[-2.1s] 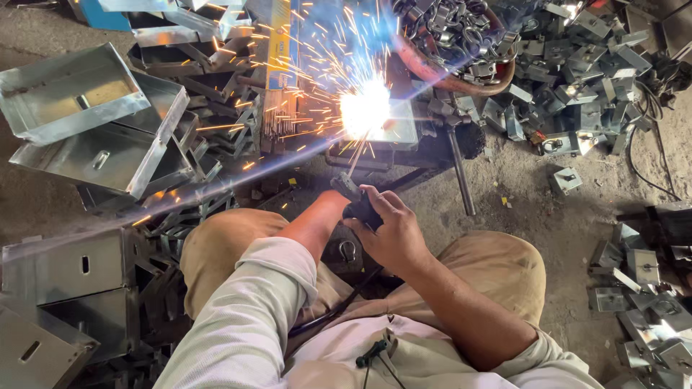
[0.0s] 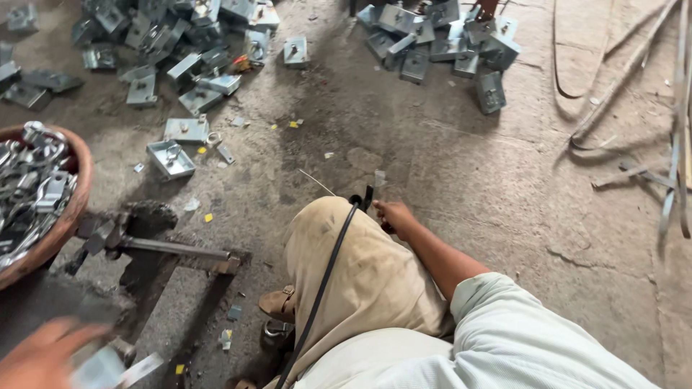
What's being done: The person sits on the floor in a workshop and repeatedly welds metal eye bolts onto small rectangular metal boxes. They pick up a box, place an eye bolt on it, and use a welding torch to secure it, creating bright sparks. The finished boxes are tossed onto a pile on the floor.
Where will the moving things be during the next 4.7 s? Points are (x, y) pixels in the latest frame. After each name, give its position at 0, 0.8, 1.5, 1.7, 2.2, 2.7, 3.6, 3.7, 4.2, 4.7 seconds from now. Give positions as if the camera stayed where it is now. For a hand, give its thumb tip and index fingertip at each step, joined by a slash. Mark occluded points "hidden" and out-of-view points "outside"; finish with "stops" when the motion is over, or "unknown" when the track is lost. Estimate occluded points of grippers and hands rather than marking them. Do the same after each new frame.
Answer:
rectangular galvanized metal box: (108, 370) (421, 67) hidden hidden hidden hidden hidden hidden hidden hidden
rectangular galvanized metal box: outside outside outside outside outside outside outside (102, 380) (106, 361) (72, 347)
left hand: (121, 388)/(111, 329) (185, 345)/(158, 335) outside outside outside outside (165, 330)/(167, 346) (162, 330)/(166, 345) (141, 285)/(133, 309) (172, 149)/(136, 133)
right hand: (375, 201)/(380, 216) (369, 162)/(369, 175) (239, 242)/(245, 242) (242, 241)/(247, 240) (233, 246)/(241, 245) (230, 292)/(230, 287) (201, 343)/(189, 323) (199, 355)/(190, 332) (206, 347)/(198, 318) (198, 336)/(182, 299)

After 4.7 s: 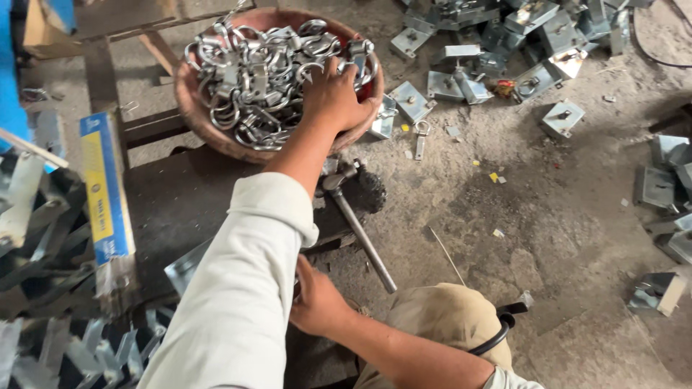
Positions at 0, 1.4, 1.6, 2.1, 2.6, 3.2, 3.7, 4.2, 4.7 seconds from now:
rectangular galvanized metal box: (195, 276) (218, 295) (214, 296) (230, 284) hidden hidden (239, 282) (225, 289) (211, 302)
steel eye bolt ring with tab: hidden hidden hidden hidden hidden hidden hidden (289, 118) (269, 182)
left hand: (373, 103)/(354, 65) (266, 125)/(278, 126) (239, 149)/(254, 138) (259, 78)/(229, 51) (291, 81)/(259, 60) (265, 82)/(255, 67) (251, 86)/(252, 73) (258, 133)/(280, 113) (274, 199)/(270, 173)
right hand: (276, 301)/(285, 253) (270, 316)/(267, 274) (267, 321)/(261, 281) (272, 321)/(266, 288) (276, 320)/(270, 287) (273, 322)/(270, 285) (278, 322)/(270, 289) (276, 325)/(269, 289) (290, 279)/(294, 237)

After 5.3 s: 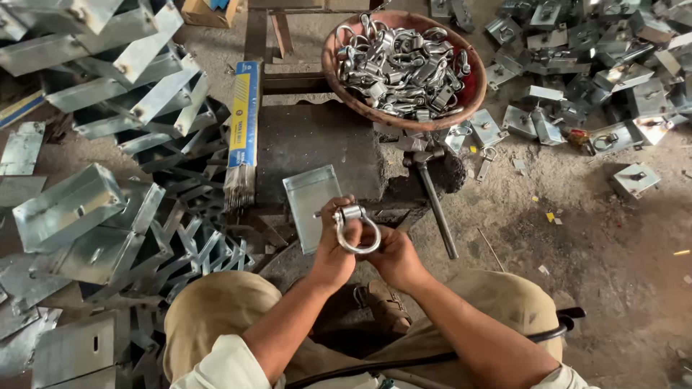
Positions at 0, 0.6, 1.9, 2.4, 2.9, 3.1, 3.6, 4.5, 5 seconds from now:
black welding electrode holder with rod: (569, 317) (569, 317) (569, 317) (569, 317) (569, 317) (569, 317) (569, 317) (559, 300) (536, 230)
rectangular galvanized metal box: (315, 205) (313, 217) (321, 218) (325, 209) (324, 219) (308, 179) (322, 179) stops
steel eye bolt ring with tab: (355, 227) (315, 199) (320, 187) (323, 193) (324, 202) (317, 180) (322, 176) (326, 168) (323, 169)
hammer with steel handle: (434, 201) (414, 187) (315, 246) (317, 259) (367, 217) (403, 209) (430, 209) (443, 206) (443, 206)
left hand: (354, 226)/(348, 203) (309, 179)/(313, 182) (319, 172)/(318, 171) (311, 176)/(305, 166) (313, 185)/(310, 178) (304, 174)/(298, 182) (321, 182)/(318, 168) (317, 161)/(315, 158) (313, 161)/(306, 154)
right hand: (360, 251)/(355, 233) (413, 209)/(424, 192) (384, 264)/(384, 249) (393, 260)/(390, 249) (424, 226)/(431, 210) (447, 218)/(451, 195) (444, 221)/(453, 201) (555, 292)/(551, 288) (552, 208)/(539, 205)

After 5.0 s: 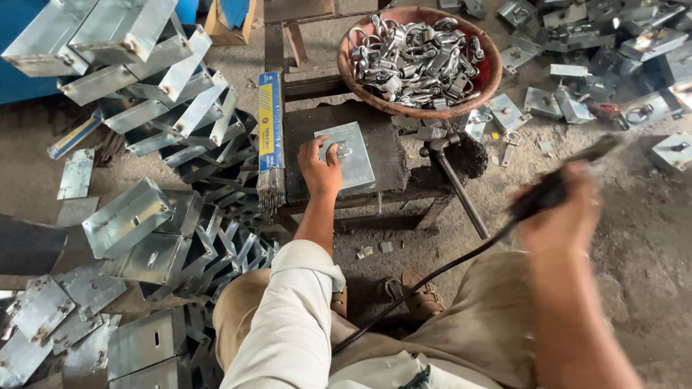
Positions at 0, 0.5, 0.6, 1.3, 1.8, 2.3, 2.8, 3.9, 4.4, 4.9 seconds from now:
black welding electrode holder with rod: (554, 189) (443, 204) (442, 206) (436, 207) (434, 204) (432, 202) (434, 199) (431, 196) (452, 194) (444, 199)
rectangular galvanized metal box: (344, 158) (341, 157) (340, 156) (344, 152) (344, 149) (341, 148) (339, 149) (335, 147) (333, 145) (324, 154)
left hand: (334, 146)/(327, 139) (330, 147)/(328, 143) (329, 146)/(328, 143) (330, 144)/(330, 140) (331, 141)/(321, 134) (327, 143)/(314, 136) (327, 138)/(319, 137) (323, 135)/(308, 131) (318, 136)/(304, 131) (358, 180)/(304, 171)
right hand: (574, 168)/(561, 167) (422, 212)/(448, 186) (421, 213)/(445, 188) (417, 213)/(436, 190) (417, 211)/(436, 184) (417, 208)/(436, 184) (418, 204)/(435, 181) (413, 203)/(430, 176) (458, 180)/(457, 167) (451, 180)/(447, 178)

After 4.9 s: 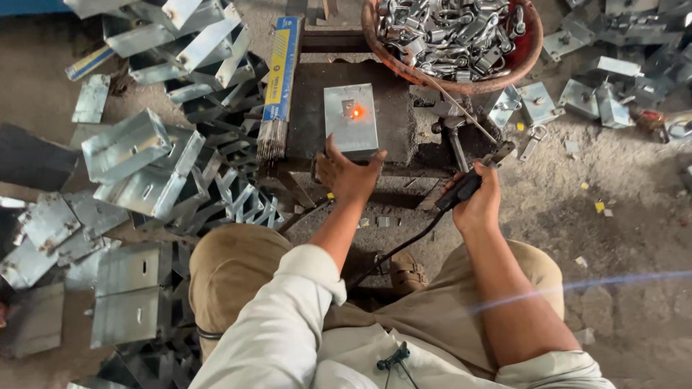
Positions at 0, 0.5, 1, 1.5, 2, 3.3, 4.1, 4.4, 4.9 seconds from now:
black welding electrode holder with rod: (468, 184) (482, 183) (491, 180) (478, 183) (459, 179) (460, 176) (479, 166) (406, 202) (372, 206)
rectangular galvanized metal box: (350, 119) (343, 114) (350, 103) (372, 129) (372, 127) (372, 126) (356, 123) stops
steel eye bolt ring with tab: hidden (349, 102) (356, 94) (367, 128) hidden hidden hidden hidden hidden
left hand: (381, 152)/(328, 134) (307, 144)/(341, 138) (318, 138)/(344, 130) (331, 164)/(325, 108) (329, 161)/(326, 111) (327, 157)/(325, 103) (378, 192)/(366, 157) (414, 245)/(418, 218) (412, 244)/(417, 222)
right hand: (479, 166)/(475, 164) (488, 170)/(485, 169) (502, 165)/(496, 167) (464, 183)/(477, 169) (444, 184)/(461, 162) (444, 180)/(458, 162) (478, 165)/(483, 144) (402, 216)/(416, 179) (372, 219)/(372, 186)

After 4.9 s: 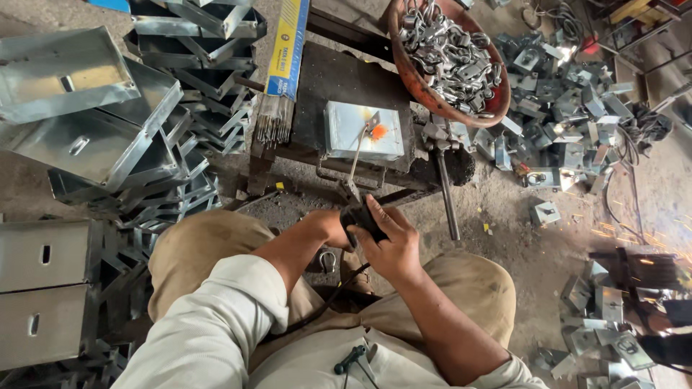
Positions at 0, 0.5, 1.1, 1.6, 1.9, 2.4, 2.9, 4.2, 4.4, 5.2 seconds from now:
black welding electrode holder with rod: (361, 216) (356, 212) (364, 217) (363, 217) (362, 216) (363, 214) (487, 218) (537, 325) stops
rectangular galvanized metal box: (364, 132) (364, 132) (364, 132) (364, 132) (364, 132) (364, 132) (364, 132) (418, 204) outside hidden
left hand: (354, 254)/(355, 232) (355, 254)/(357, 235) (358, 253)/(360, 236) (356, 253)/(359, 238) (355, 252)/(357, 239) (352, 252)/(348, 236) (349, 215)/(348, 192) (393, 201)/(419, 169) (628, 284)/(669, 254) unknown
right hand: (354, 229)/(369, 196) (352, 223)/(364, 189) (358, 228)/(371, 196) (355, 226)/(367, 194) (355, 226)/(365, 193) (357, 227)/(368, 192) (507, 209)/(495, 195) (461, 307)/(455, 312) (466, 306)/(460, 317) (480, 218)/(473, 226)

